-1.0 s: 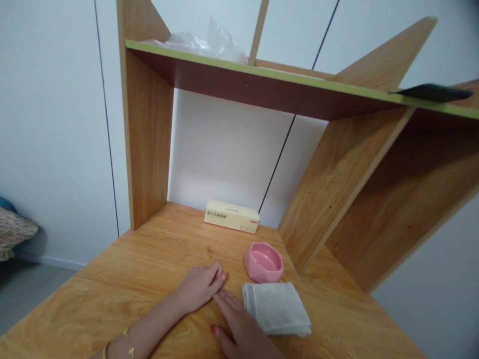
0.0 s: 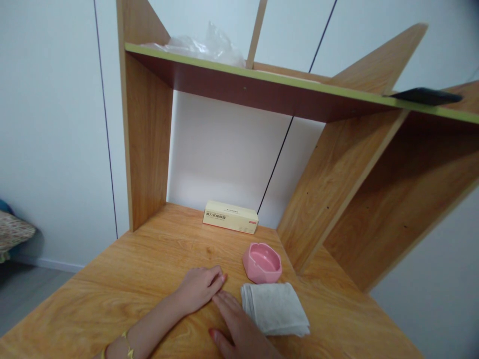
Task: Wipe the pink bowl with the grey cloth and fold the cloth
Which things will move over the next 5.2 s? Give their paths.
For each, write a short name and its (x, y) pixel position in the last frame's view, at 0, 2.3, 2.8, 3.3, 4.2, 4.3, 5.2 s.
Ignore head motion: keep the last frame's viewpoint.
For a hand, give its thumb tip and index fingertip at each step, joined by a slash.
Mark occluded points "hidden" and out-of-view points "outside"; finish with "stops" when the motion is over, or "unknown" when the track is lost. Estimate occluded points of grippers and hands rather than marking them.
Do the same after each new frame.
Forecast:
grey cloth: (275, 309) (269, 306) (188, 272) (174, 277) stops
left hand: (224, 278)/(219, 287) (244, 357)/outside unknown
right hand: (219, 342)/(211, 298) (281, 332)/(260, 296) (177, 283)/(172, 275) (225, 267)/(225, 254) (235, 286)/(238, 267) stops

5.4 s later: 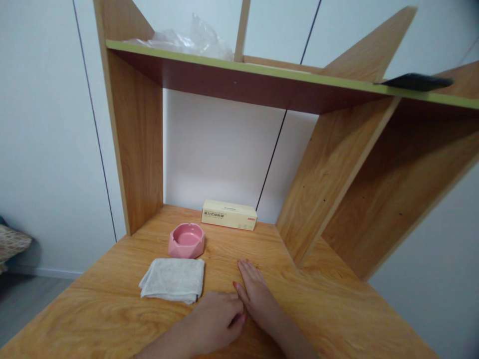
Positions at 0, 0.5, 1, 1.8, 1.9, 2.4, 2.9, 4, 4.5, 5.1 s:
pink bowl: (186, 241) (186, 241) (186, 241) (186, 241) (186, 241) (186, 241) (188, 241) (192, 238) (217, 257) (227, 268)
grey cloth: (174, 279) (174, 279) (174, 279) (174, 279) (174, 279) (174, 279) (175, 279) (250, 263) (237, 254) (239, 262)
left hand: (240, 317)/(239, 325) (240, 315)/(238, 325) (240, 316)/(238, 325) (241, 315)/(239, 325) (240, 315)/(238, 324) (234, 309)/(236, 315) (180, 228)/(180, 231) (182, 239)/(185, 235) (208, 252)/(209, 237) (221, 276)/(230, 245)
right hand: (236, 283)/(239, 265) (236, 282)/(237, 266) (236, 282)/(236, 266) (237, 282)/(235, 266) (237, 282)/(234, 266) (237, 285)/(231, 267) (174, 305)/(176, 282) (263, 250)/(261, 254) (241, 259)/(236, 250) (237, 264)/(245, 244)

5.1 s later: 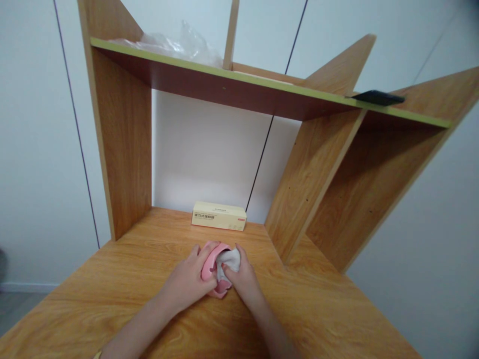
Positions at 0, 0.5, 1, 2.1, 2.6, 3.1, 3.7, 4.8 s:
pink bowl: (217, 269) (218, 270) (224, 271) (223, 259) (225, 269) (225, 253) (224, 268) (224, 267)
grey cloth: (229, 262) (235, 259) (236, 255) (240, 266) (244, 260) (239, 267) (243, 257) (243, 255)
left hand: (212, 277)/(221, 245) (212, 281)/(223, 249) (217, 289)/(233, 256) (220, 281)/(213, 246) (222, 290)/(219, 249) (225, 281)/(208, 242) (215, 292)/(217, 245) (215, 291)/(218, 246)
right hand: (227, 264)/(236, 244) (231, 263)/(242, 240) (233, 258)/(239, 237) (234, 256)/(245, 242) (237, 261)/(246, 239) (234, 256)/(230, 250) (238, 262)/(248, 237) (238, 262)/(248, 237)

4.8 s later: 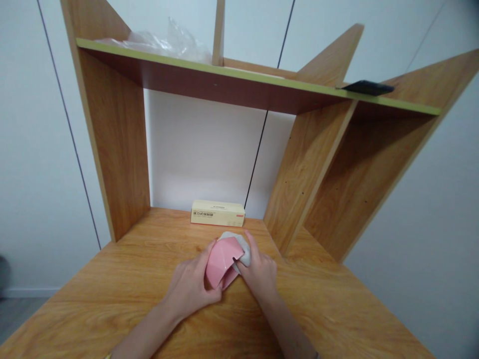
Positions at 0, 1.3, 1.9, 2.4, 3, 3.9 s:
pink bowl: (224, 262) (223, 260) (222, 263) (222, 252) (221, 259) (218, 259)
grey cloth: (242, 250) (242, 256) (242, 255) (234, 271) (236, 267) (234, 267)
left hand: (215, 285)/(216, 242) (218, 275)/(212, 236) (217, 281)/(214, 241) (218, 272)/(207, 233) (218, 273)/(211, 237) (215, 269)/(208, 236)
right hand: (238, 257)/(246, 232) (237, 256)/(244, 233) (237, 256)/(246, 233) (233, 253)/(234, 238) (236, 257)/(240, 234) (238, 257)/(239, 238)

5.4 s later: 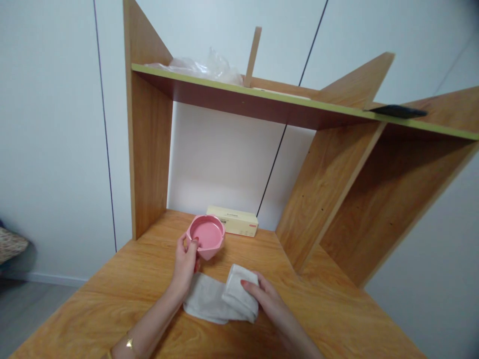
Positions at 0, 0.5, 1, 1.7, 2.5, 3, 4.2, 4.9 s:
pink bowl: (206, 236) (229, 256) (264, 260) (270, 257) stops
grey cloth: (225, 297) (229, 305) (229, 305) (227, 302) (243, 309) (280, 325) (244, 316) (250, 320)
left hand: (197, 238)/(194, 234) (220, 254)/(214, 244) (229, 267)/(231, 274) (231, 275)/(230, 294) (246, 304)/(240, 315) (252, 310)/(253, 312) (226, 282)/(230, 280) (235, 282)/(237, 283)
right hand: (245, 283)/(243, 278) (238, 256)/(236, 248) (280, 257)/(274, 261) (238, 304)/(245, 288) (290, 317)/(294, 298) (330, 315)/(342, 294) (252, 321)/(243, 290) (278, 327)/(281, 303)

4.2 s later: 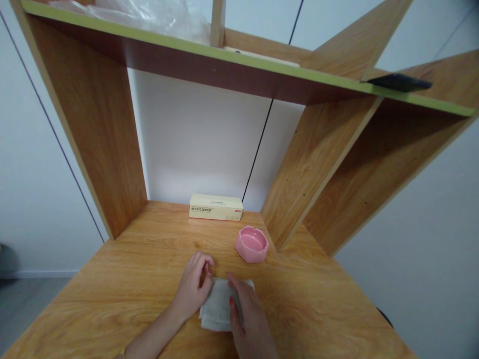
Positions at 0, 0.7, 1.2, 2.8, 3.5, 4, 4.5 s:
grey cloth: (225, 304) (233, 303) (254, 288) stops
left hand: (209, 274)/(213, 271) (217, 274)/(219, 274) (219, 276)/(221, 279) (193, 283)/(200, 257) (239, 280)/(241, 268) (222, 277)/(225, 274) (229, 273)/(231, 263)
right hand: (233, 305)/(225, 279) (258, 304)/(261, 282) (278, 286)/(277, 261) (185, 290)/(177, 279) (191, 289)/(181, 281) (190, 289)/(181, 283) (190, 289)/(181, 286)

